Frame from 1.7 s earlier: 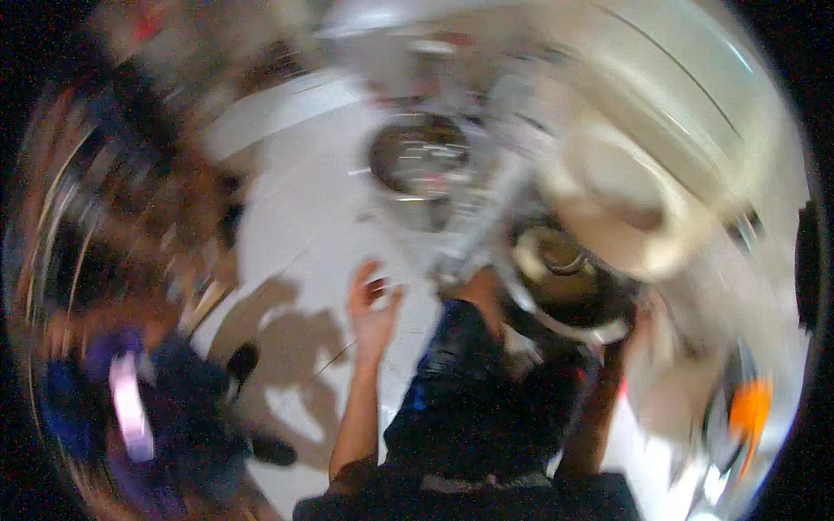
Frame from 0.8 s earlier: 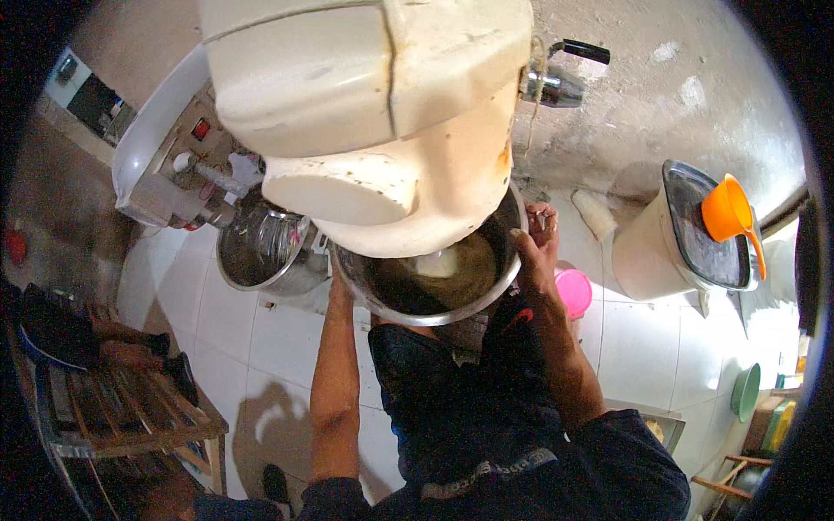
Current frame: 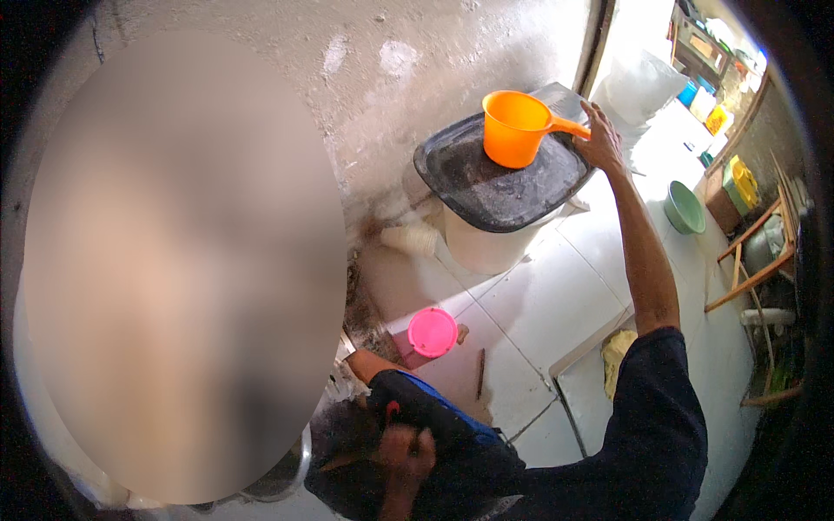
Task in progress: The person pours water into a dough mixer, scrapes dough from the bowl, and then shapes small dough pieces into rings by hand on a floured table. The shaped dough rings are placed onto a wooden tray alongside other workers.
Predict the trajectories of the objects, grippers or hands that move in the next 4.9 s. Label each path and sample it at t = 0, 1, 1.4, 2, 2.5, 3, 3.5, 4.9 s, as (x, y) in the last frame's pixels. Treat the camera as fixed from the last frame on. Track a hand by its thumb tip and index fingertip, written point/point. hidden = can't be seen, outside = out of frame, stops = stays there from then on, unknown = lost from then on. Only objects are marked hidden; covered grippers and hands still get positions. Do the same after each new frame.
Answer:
orange plastic scoop: (516, 129) (384, 244) (311, 344) (259, 375) (257, 389) (274, 390) (277, 396) (526, 227)
black rectangular tray: (502, 169) (445, 289) (428, 313) (431, 326) (440, 304) (434, 310) (424, 319) (442, 365)
left hand: (425, 435)/(417, 441) (444, 401)/(425, 380) (452, 410)/(435, 391) (413, 389)/(421, 370) (418, 370)/(425, 345) (411, 373)/(424, 338) (406, 379)/(414, 346) (384, 473)/(383, 467)
right hand: (574, 136)/(584, 105) (475, 322)/(460, 285) (425, 399)/(420, 358) (377, 418)/(375, 383) (357, 422)/(349, 389) (362, 420)/(354, 380) (360, 428)/(355, 389) (530, 275)/(531, 273)

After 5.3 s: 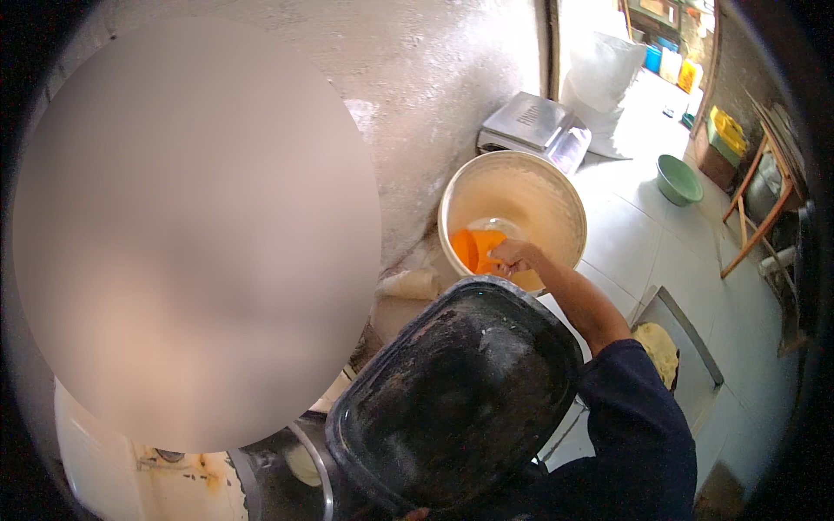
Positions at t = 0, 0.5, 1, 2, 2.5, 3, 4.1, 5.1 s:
orange plastic scoop: (478, 250) (480, 143) (376, 280) (306, 395) (470, 192) (496, 164) stops
black rectangular tray: (453, 395) (452, 368) (446, 362) (432, 341) (464, 261) (483, 200) stops
lump of yellow dough: (657, 354) (657, 354) (657, 354) (657, 354) (657, 354) (657, 354) (585, 361) (571, 371)
left hand: (427, 503)/(428, 498) (435, 484)/(432, 476) (469, 456)/(451, 438) (411, 425)/(424, 400) (452, 340)/(450, 321) (430, 327)/(450, 320) (450, 393)/(457, 386) (540, 318)/(551, 303)
right hand: (486, 255)/(490, 264) (542, 170)/(527, 179) (485, 357)/(463, 339) (365, 478)/(356, 457) (538, 260)/(514, 268) (544, 212)/(525, 210) (575, 373)/(573, 350) (576, 349)/(543, 325)

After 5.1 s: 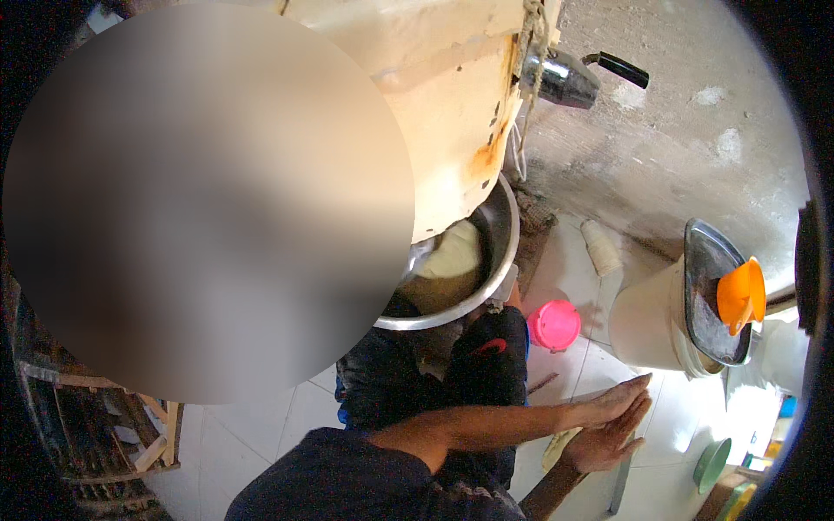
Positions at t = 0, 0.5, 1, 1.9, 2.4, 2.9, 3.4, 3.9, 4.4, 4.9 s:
checkered cleaning cloth: hidden hidden hidden (500, 191) (467, 289) (357, 350) (347, 194) (352, 242) (407, 330) (390, 298)
left hand: (643, 389)/(645, 390) (620, 420)/(631, 393) (641, 360)/(667, 338) (315, 292)/(316, 281) (334, 267)/(338, 251) (375, 297)/(362, 271) (343, 191)/(335, 165) (361, 278)/(355, 248) (401, 317)/(379, 285) (369, 311)/(351, 292)
right hand: (642, 436)/(650, 397) (622, 422)/(620, 387) (670, 410)/(658, 369) (490, 214)/(495, 176) (418, 286)/(421, 261) (344, 377)/(348, 339) (534, 273)/(557, 223) (538, 267)/(528, 206) (556, 257)/(563, 206) (496, 292)/(526, 252)

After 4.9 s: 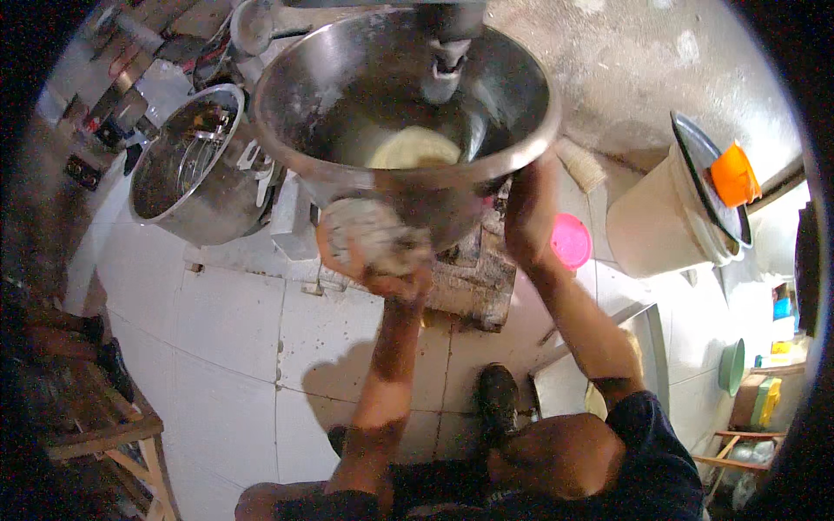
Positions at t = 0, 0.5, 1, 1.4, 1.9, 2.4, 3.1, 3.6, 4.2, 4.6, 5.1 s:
checkered cleaning cloth: (373, 237) (384, 289) (456, 202) (483, 84) (513, 121) (517, 14) outside outside outside (526, 140) (320, 315)
left hand: (350, 258)/(318, 244) (319, 337)/(324, 327) (337, 328)/(343, 324) (293, 359)/(298, 355) (298, 353)/(305, 353) (314, 355)/(320, 352) (320, 357)/(320, 351) (318, 368)/(316, 360) (343, 358)/(342, 350) (352, 353)/(354, 349) (289, 312)/(285, 280)
right hand: (530, 174)/(546, 127) (410, 327)/(394, 308) (454, 251)/(440, 241) (501, 108)/(499, 75) (511, 109)/(498, 78) (515, 61)/(502, 38) outside outside outside (556, 149)/(549, 117) (460, 380)/(439, 330)

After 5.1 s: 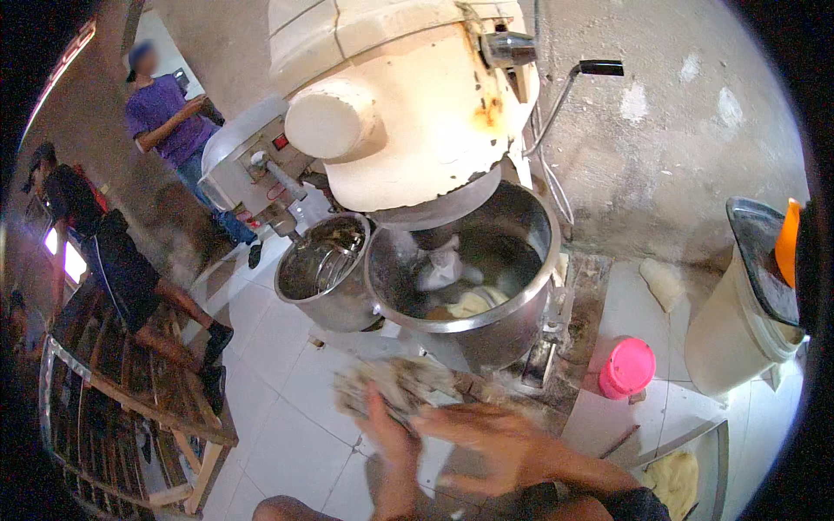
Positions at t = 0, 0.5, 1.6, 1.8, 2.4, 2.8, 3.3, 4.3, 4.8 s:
checkered cleaning cloth: (391, 391) hidden (618, 377) (612, 290) (625, 355) (624, 324) (615, 325) hidden hidden
left hand: (368, 380)/(375, 363) (393, 222)/(385, 198) (615, 409)/(614, 374) (635, 316)/(628, 295) (629, 359)/(630, 333) (640, 326)/(633, 313) (613, 388)/(616, 374) (127, 297)/(155, 297) (21, 259)/(39, 264)
right hand: (464, 455)/(453, 413) (554, 240)/(562, 203) (639, 352)/(598, 304) (683, 350)/(642, 306) (589, 338)/(602, 299) (625, 339)/(634, 313) (615, 317)/(627, 299) (134, 367)/(162, 348) (39, 231)/(66, 240)

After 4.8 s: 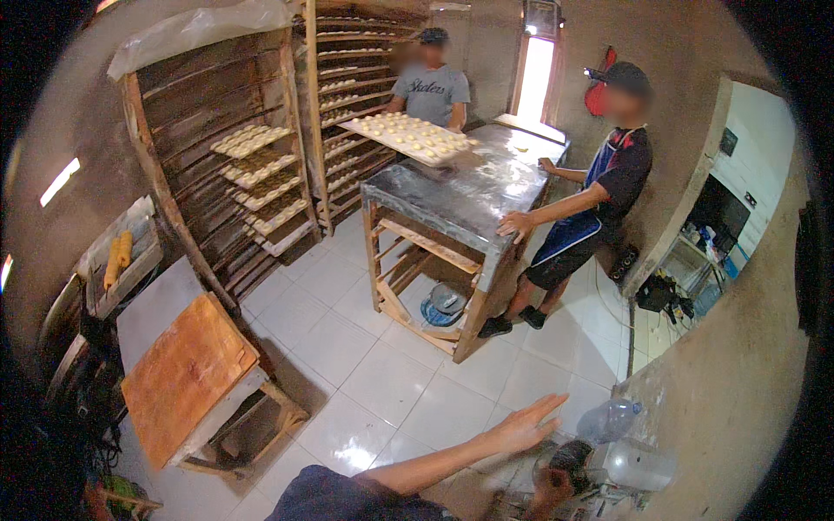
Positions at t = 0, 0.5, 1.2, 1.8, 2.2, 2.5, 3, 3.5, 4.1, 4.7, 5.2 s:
left hand: (557, 425)/(560, 407) (636, 473)/(645, 451) (649, 424)/(653, 422) (636, 457)/(655, 432) (610, 452)/(626, 429) (589, 470)/(596, 456) (596, 469)/(594, 475) (606, 466)/(602, 466) (689, 489)/(705, 459) (645, 488)/(636, 492) (678, 487)/(683, 487)
right hand: (567, 461)/(569, 449) (624, 458)/(615, 437) (638, 445)/(633, 419) (652, 439)/(647, 412) (657, 457)/(650, 440) (621, 450)/(641, 437) (571, 499)/(615, 445) (631, 477)/(656, 451) (664, 519)/(678, 480) (653, 486)/(680, 487) (652, 511)/(670, 506)

